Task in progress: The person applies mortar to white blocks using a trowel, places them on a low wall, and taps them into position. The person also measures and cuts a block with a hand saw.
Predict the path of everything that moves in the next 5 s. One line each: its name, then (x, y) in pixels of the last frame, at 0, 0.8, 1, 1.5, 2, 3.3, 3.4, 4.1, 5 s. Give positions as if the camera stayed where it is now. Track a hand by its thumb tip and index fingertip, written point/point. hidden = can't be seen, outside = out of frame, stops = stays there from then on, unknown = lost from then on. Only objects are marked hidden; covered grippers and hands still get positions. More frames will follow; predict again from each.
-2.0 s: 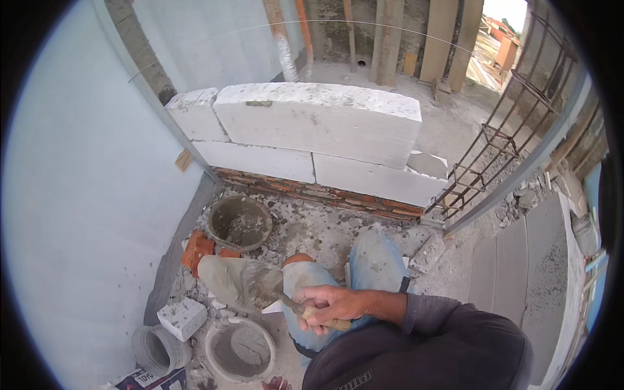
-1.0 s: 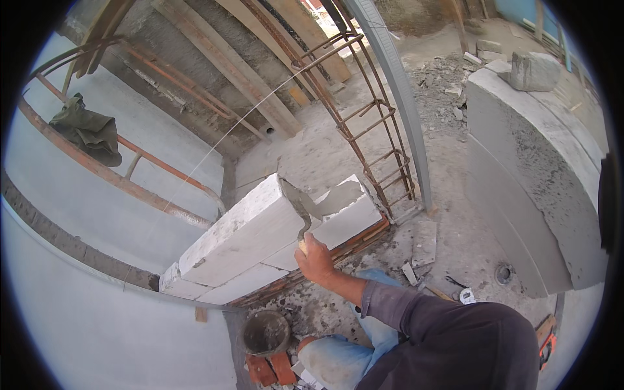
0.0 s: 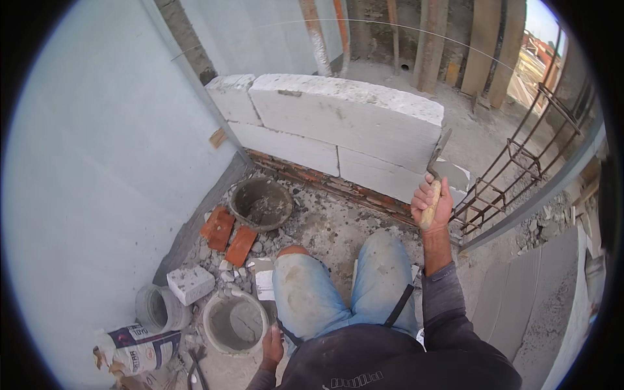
wooden-handled trowel: (435, 168) (227, 293) (231, 321) (245, 330) (211, 324) (233, 274) (225, 267) (226, 272) (240, 333)
short cut white block: (263, 280) (262, 275) (261, 278) (258, 278) (255, 281) (207, 327) (203, 318) (198, 326) (191, 373)
left hand: (275, 328)/(281, 326) (303, 272)/(272, 264) (302, 271)/(269, 267) (299, 272)/(270, 275) (299, 296)/(274, 289) (254, 335)/(214, 332) (249, 332)/(211, 327) (232, 342)/(214, 337) outside/(220, 383)
right hand: (443, 179)/(427, 180) (267, 288)/(263, 279) (252, 316)/(252, 314) (263, 322)/(268, 319) (236, 325)/(243, 324) (277, 295)/(274, 284) (264, 282)/(259, 269) (268, 294)/(266, 292) (260, 322)/(263, 322)

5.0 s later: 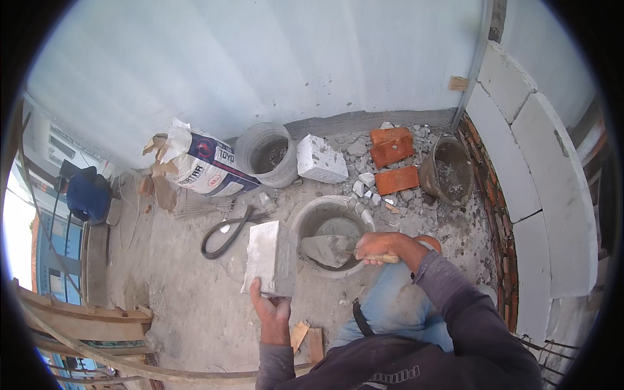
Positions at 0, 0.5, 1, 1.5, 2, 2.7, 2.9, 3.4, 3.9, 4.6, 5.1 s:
wooden-handled trowel: (337, 251) (333, 204) (348, 240) (345, 261) hidden hidden hidden hidden hidden hidden hidden
short cut white block: (270, 258) (304, 216) (279, 220) (303, 195) (488, 217) (572, 315) (576, 319) (568, 320) (565, 313) (563, 311) (565, 306)
left hand: (255, 280)/(263, 269) (276, 240)/(297, 223) (258, 250)/(276, 232) (299, 241)/(292, 216) (486, 241)/(494, 233) (554, 362)/(558, 329) unknown
right hand: (360, 258)/(360, 259) (338, 242)/(345, 228) (380, 264)/(378, 251) (382, 267)/(384, 256) (468, 318)/(484, 300) unknown

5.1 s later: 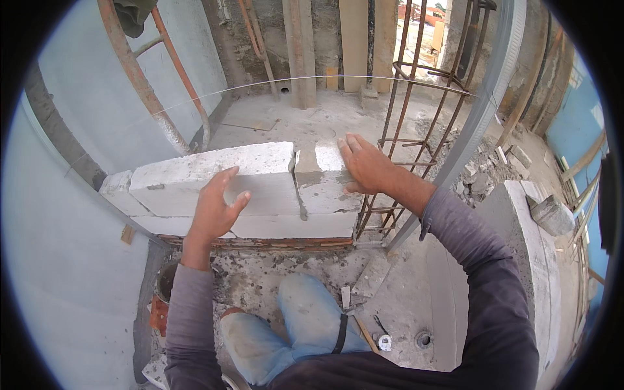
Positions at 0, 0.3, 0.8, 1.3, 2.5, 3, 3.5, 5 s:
short cut white block: (327, 178) (326, 179) (329, 177) (330, 176) (327, 173) (327, 173) (333, 175) (339, 194)
wooden-handled hammer: (365, 331) (365, 331) (365, 331) (365, 331) (360, 321) (374, 283) (377, 236) outside
left hand: (245, 196)/(235, 169) (221, 301)/(211, 290) (243, 339)/(230, 324) (245, 349)/(217, 339) (240, 383)/(225, 383) (276, 223)/(273, 197) (307, 176)/(316, 159) (322, 178)/(333, 165)
right hand: (350, 187)/(343, 139) (342, 186)/(345, 140) (341, 183)/(343, 137) (345, 187)/(343, 139) (361, 338)/(370, 332) (370, 287)/(364, 288) (368, 238)/(363, 244) outside

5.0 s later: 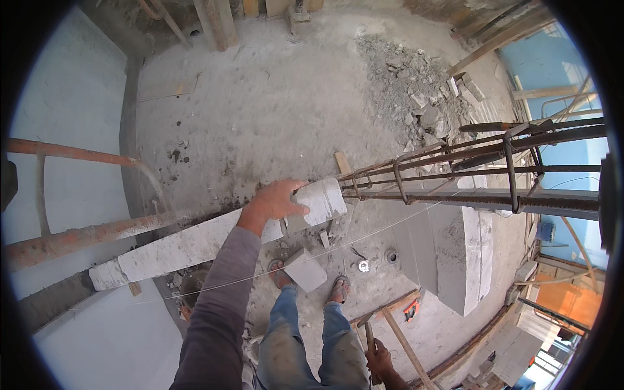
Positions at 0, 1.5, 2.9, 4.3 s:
wooden-handled trowel: hidden hidden (273, 348) (271, 328)
wooden-handled hammer: (370, 341) (341, 249) (261, 329) (261, 329)
left hand: (304, 213)/(305, 183) (306, 211)/(303, 180) (294, 358)/(301, 362) (319, 366)/(300, 363)
right hand: (366, 353)/(374, 340) (340, 281)/(349, 257) (288, 322)/(289, 315) (279, 308)/(279, 306)

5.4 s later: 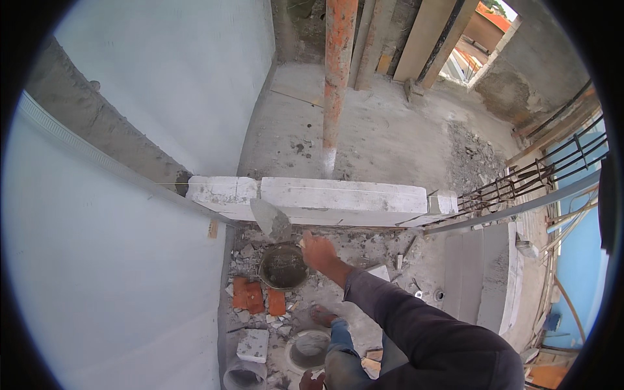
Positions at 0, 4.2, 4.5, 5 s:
wooden-handled trowel: (276, 224) (418, 264) (359, 247) (386, 238)
right hand: (306, 250)/(310, 243) (412, 278)/(413, 279) (364, 250)/(361, 252) (373, 244)/(372, 246)

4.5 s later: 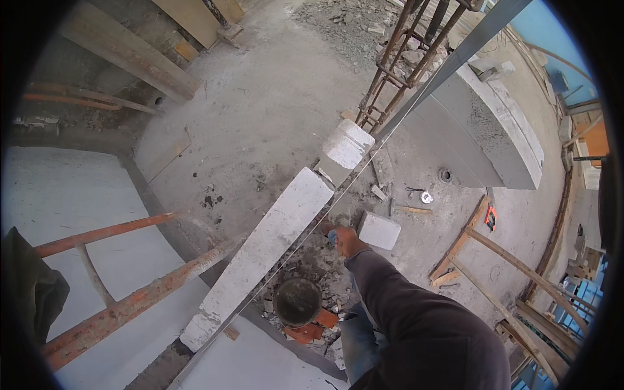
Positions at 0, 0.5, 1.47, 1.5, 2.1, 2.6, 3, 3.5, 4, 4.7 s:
wooden-handled trowel: (329, 229) (335, 216) (330, 218) (332, 218) (285, 116) (320, 160) (266, 233) (263, 244) (252, 196) (252, 255)
left hand: outside (309, 387)/(300, 385) outside outside (69, 349)/(68, 346) (72, 356)/(66, 349) (67, 355)/(68, 351) unknown
right hand: (335, 228)/(335, 233) (328, 242)/(331, 236) (345, 249)/(352, 241) (348, 252)/(355, 244) (339, 162)/(331, 130) (326, 142)/(332, 140) (275, 214)/(280, 212) (269, 231)/(269, 232) (262, 180)/(260, 182) (261, 226)/(261, 232)

